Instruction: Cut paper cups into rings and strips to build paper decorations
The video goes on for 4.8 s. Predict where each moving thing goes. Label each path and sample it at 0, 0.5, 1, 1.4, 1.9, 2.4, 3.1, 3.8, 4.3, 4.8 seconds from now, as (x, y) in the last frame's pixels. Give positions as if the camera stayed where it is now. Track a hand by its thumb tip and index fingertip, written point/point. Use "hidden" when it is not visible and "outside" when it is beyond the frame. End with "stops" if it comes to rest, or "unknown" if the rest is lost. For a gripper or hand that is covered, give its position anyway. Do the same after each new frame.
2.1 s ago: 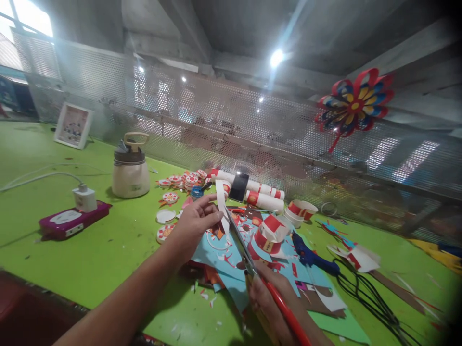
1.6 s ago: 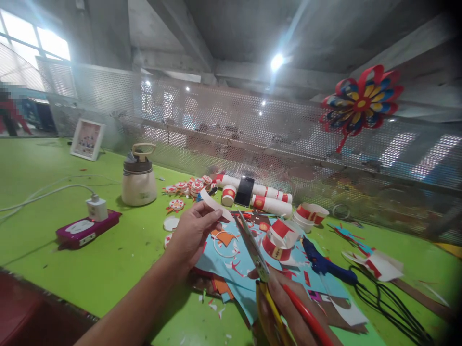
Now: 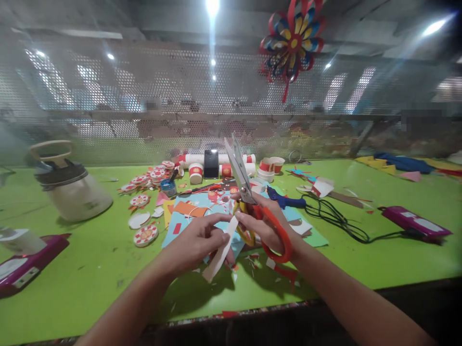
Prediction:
scissors with red and yellow handles: (249, 197) (247, 200) (244, 202) (232, 214) (243, 206) (251, 197) (240, 207) (243, 205) stops
white paper strip: (222, 248) (223, 248) (215, 229) (208, 221) (211, 246) (218, 230) (217, 218) (216, 223) (211, 214) (212, 209)
left hand: (235, 235)/(241, 221) (236, 231)/(234, 233) (218, 216)/(217, 225) (210, 211)/(207, 217) (225, 237)/(225, 242) (217, 221)/(224, 201) (220, 213)/(219, 233) (229, 239)/(233, 223) (227, 230)/(226, 232) (225, 221)/(224, 226)
right hand: (238, 214)/(232, 200) (236, 217)/(232, 205) (235, 210)/(233, 218) (231, 220)/(228, 230) (234, 226)/(227, 213) (241, 214)/(237, 211) (231, 220)/(226, 220) (233, 227)/(227, 216) (233, 220)/(230, 209) (230, 216)/(228, 206)

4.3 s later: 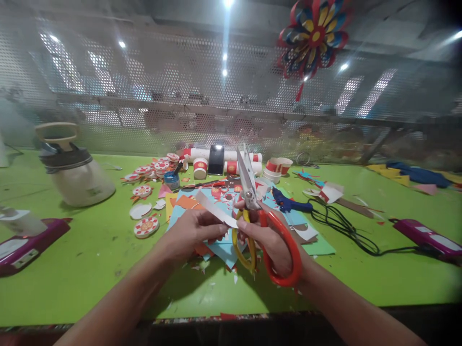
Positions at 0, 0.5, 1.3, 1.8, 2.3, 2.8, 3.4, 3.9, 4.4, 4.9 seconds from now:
scissors with red and yellow handles: (253, 204) (251, 203) (232, 234) (233, 237) stops
white paper strip: (215, 210) (217, 205) (187, 190) (189, 192) (189, 192) (187, 192) (185, 193) stops
left hand: (232, 229)/(230, 231) (230, 219)/(228, 224) (200, 198)/(204, 204) (202, 203)/(205, 208) (203, 203)/(206, 210) (202, 205)/(205, 210) (201, 208)/(204, 211) stops
right hand: (239, 219)/(236, 207) (236, 215)/(234, 204) (228, 247)/(219, 239) (228, 250)/(221, 244) (224, 254)/(222, 242) (223, 253)/(221, 245) (226, 255)/(221, 243) (226, 253)/(222, 246) (227, 254)/(223, 245) (227, 250)/(224, 248)

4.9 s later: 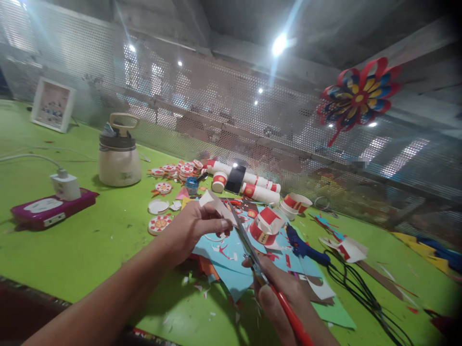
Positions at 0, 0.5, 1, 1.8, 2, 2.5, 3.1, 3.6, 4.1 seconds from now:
left hand: (230, 226)/(233, 229) (230, 225)/(233, 226) (229, 225)/(233, 226) (231, 217)/(235, 227) (232, 216)/(235, 228) (232, 216)/(235, 229) (233, 216)/(239, 222) (231, 215)/(237, 220) (230, 216)/(236, 223)
right hand: (258, 282)/(244, 276) (261, 279)/(242, 272) (261, 280)/(242, 273) (261, 278)/(241, 271) (264, 277)/(240, 270) (261, 278)/(239, 270) (262, 279)/(239, 264) (262, 281)/(239, 260) unknown

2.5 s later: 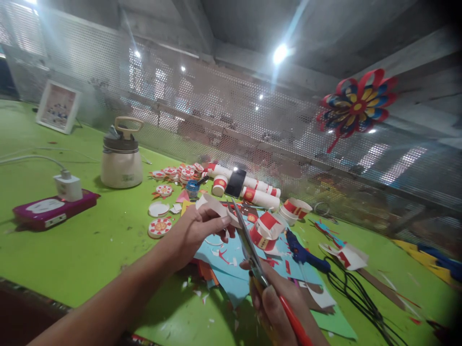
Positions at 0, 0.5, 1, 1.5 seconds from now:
right hand: (261, 283)/(239, 275) (262, 285)/(239, 269) (262, 286)/(239, 265) unknown

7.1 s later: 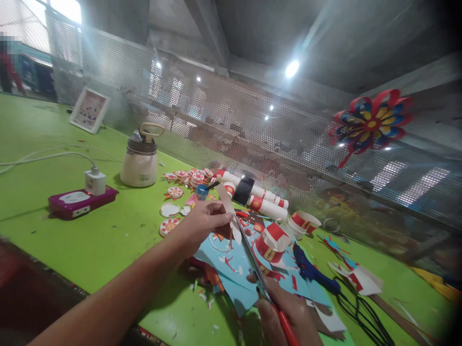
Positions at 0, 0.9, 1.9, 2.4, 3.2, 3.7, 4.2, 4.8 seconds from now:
white paper strip: (230, 210) (231, 211) (235, 217) (236, 218) (237, 223) (240, 231) (240, 230) (238, 235)
left hand: (242, 217)/(233, 225) (242, 217)/(236, 227) (244, 222)/(242, 233) (240, 218)/(241, 234) (239, 215)/(236, 230) (245, 221)/(241, 232) (244, 220)/(243, 231) (245, 224)/(235, 231)
right hand: (258, 299)/(249, 278) (260, 295)/(247, 277) (259, 295)/(250, 275) (258, 291)/(247, 281) (257, 295)/(246, 277) (258, 295)/(249, 273) (259, 296)/(247, 278) (264, 290)/(249, 275)

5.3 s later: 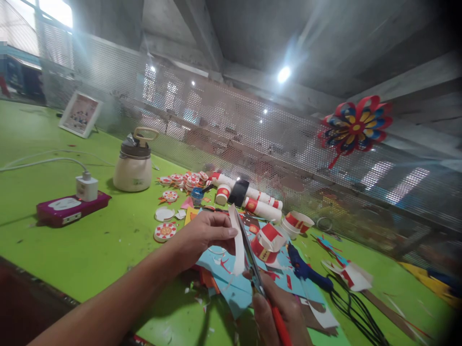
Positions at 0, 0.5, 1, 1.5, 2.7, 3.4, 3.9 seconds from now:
scissors with red and yellow handles: (256, 279) (258, 277) (254, 279) (255, 281) (261, 276) (268, 259) (278, 245)
white paper strip: (238, 240) (233, 231) (234, 231) (234, 233) (234, 238) (239, 297) (248, 296)
left hand: (240, 233)/(234, 239) (237, 230)/(229, 234) (237, 230)/(231, 236) (237, 233)/(235, 238) (235, 241)/(227, 242) (246, 289)/(242, 292) (257, 288)/(251, 281)
right hand: (255, 293)/(242, 278) (254, 290)/(243, 278) (254, 296)/(244, 277) (255, 295)/(242, 282) (257, 286)/(247, 283) (252, 266)/(251, 251) (263, 259)/(258, 238)

